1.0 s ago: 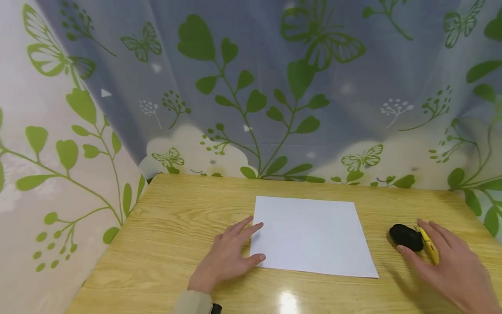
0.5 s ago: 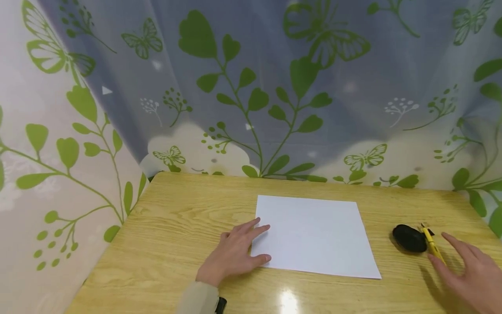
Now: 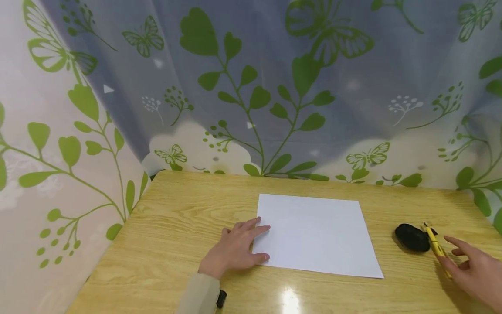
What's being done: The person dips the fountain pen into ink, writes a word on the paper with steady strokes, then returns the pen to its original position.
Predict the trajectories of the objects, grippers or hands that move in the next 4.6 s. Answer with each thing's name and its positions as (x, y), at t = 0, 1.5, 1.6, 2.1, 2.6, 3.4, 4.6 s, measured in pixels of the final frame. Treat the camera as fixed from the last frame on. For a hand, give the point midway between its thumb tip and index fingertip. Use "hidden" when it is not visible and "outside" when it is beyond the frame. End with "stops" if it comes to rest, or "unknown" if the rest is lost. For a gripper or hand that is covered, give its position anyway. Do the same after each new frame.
yellow fountain pen: (438, 249) (449, 242) (450, 242) (428, 235) (424, 234) (458, 246) (447, 246)
right hand: (434, 241) (431, 232) (430, 232) (423, 230) (427, 231) (433, 234) (419, 235)

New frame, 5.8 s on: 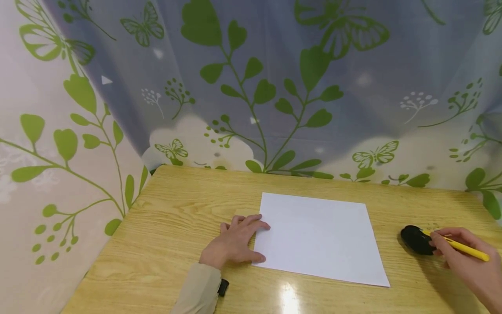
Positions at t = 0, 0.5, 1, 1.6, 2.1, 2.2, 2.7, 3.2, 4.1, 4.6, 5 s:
yellow fountain pen: (457, 245) (447, 244) (427, 242) (399, 235) (382, 230) (378, 229) (358, 225) (342, 222) (309, 213) (298, 212) (293, 212)
right hand: (423, 230) (413, 227) (396, 229) (372, 225) (356, 221) (354, 221) (336, 218) (321, 218) (295, 213) (285, 212) (280, 213)

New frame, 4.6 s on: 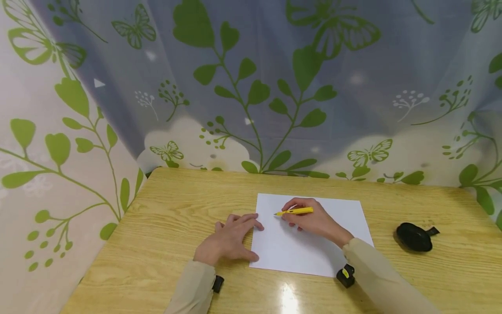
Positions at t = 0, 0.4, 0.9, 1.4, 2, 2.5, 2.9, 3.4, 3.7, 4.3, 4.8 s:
yellow fountain pen: (294, 212) (289, 212) (287, 212) (287, 213) (291, 213) (297, 213) (301, 214) (306, 214) (309, 215) (315, 216) (320, 217)
right hand: (281, 212) (277, 213) (275, 213) (275, 213) (278, 213) (284, 214) (288, 214) (292, 215) (296, 215) (300, 215) (304, 215)

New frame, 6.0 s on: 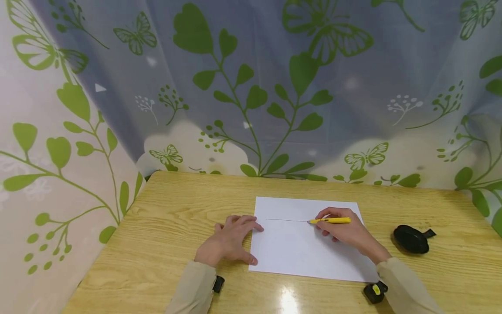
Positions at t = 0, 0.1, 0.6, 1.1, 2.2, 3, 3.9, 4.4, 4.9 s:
yellow fountain pen: (329, 221) (330, 221) (336, 221) (341, 222) (349, 223) (358, 224) (366, 225) (368, 225) (370, 226)
right hand: (313, 218) (313, 218) (318, 219) (322, 219) (331, 220) (337, 221) (345, 222) (348, 222) (349, 222)

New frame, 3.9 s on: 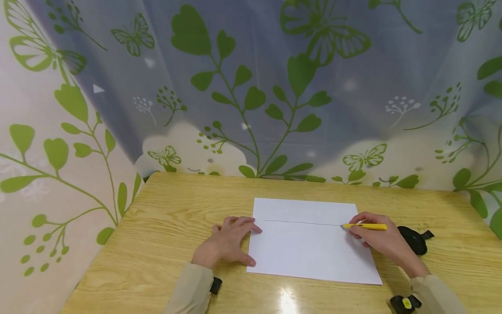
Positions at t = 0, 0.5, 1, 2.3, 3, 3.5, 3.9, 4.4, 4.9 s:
yellow fountain pen: (365, 226) (366, 226) (369, 227) (358, 218) (333, 208) (326, 203) stops
right hand: (343, 223) (346, 223) (348, 223) (338, 212) (317, 205) (311, 200) stops

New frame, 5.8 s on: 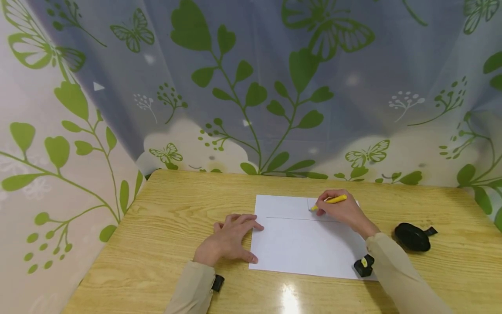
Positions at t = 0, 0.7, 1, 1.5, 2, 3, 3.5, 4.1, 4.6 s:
yellow fountain pen: (329, 202) (328, 205) (329, 205) (329, 207) (329, 210) (327, 219) (325, 223) (323, 227) (321, 230)
right hand: (314, 201) (314, 205) (314, 205) (314, 208) (312, 211) (311, 220) (309, 224) (308, 230) (305, 233)

